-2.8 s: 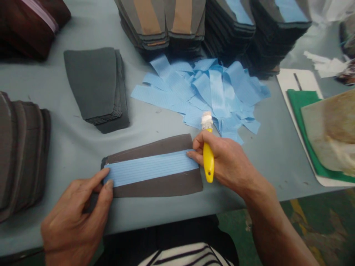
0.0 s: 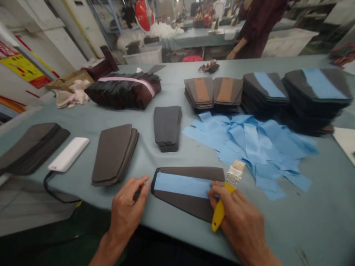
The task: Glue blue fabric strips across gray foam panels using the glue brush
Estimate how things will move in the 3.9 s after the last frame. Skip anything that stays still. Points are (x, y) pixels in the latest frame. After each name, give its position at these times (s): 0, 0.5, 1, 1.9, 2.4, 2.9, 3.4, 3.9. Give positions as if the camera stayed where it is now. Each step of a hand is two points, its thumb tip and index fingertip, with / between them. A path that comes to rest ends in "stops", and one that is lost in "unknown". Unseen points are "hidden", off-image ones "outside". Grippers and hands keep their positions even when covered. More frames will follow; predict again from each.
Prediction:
yellow-handled glue brush: (227, 194) (230, 191) (232, 190) (194, 143) (173, 123) (182, 106) (228, 164) (250, 163)
blue fabric strip: (184, 185) (184, 186) (184, 186) (192, 187) (196, 188) stops
dark gray fabric panel: (167, 124) (167, 124) (167, 124) (167, 124) (162, 124) (156, 115) (180, 145) (189, 137)
left hand: (148, 183)/(151, 177) (203, 222)/(195, 188) (202, 219)/(194, 187) unknown
right hand: (216, 191)/(211, 195) (211, 192)/(211, 193) (214, 191)/(214, 194) (181, 148)/(182, 145) (169, 132)/(166, 127) (168, 109)/(174, 110) (197, 148)/(206, 156) (233, 147)/(232, 156)

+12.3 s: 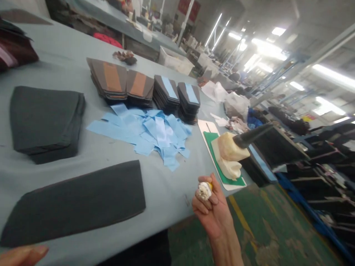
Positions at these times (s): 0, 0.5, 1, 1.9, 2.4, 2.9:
yellow-handled glue brush: (207, 188) (202, 204) (204, 209) (214, 217) (218, 220) hidden
right hand: (212, 176)/(207, 187) (212, 183)/(203, 197) (211, 191)/(202, 200) (226, 197)/(216, 212) (225, 200)/(217, 218) unknown

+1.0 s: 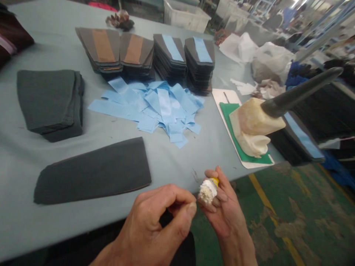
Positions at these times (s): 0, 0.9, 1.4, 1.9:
yellow-handled glue brush: (211, 186) (223, 195) (228, 198) hidden
left hand: (186, 200)/(195, 216) (182, 211)/(187, 224) (183, 211)/(189, 228) (178, 209)/(175, 230)
right hand: (220, 167)/(211, 177) (240, 174)/(226, 190) (238, 178)/(228, 195) unknown

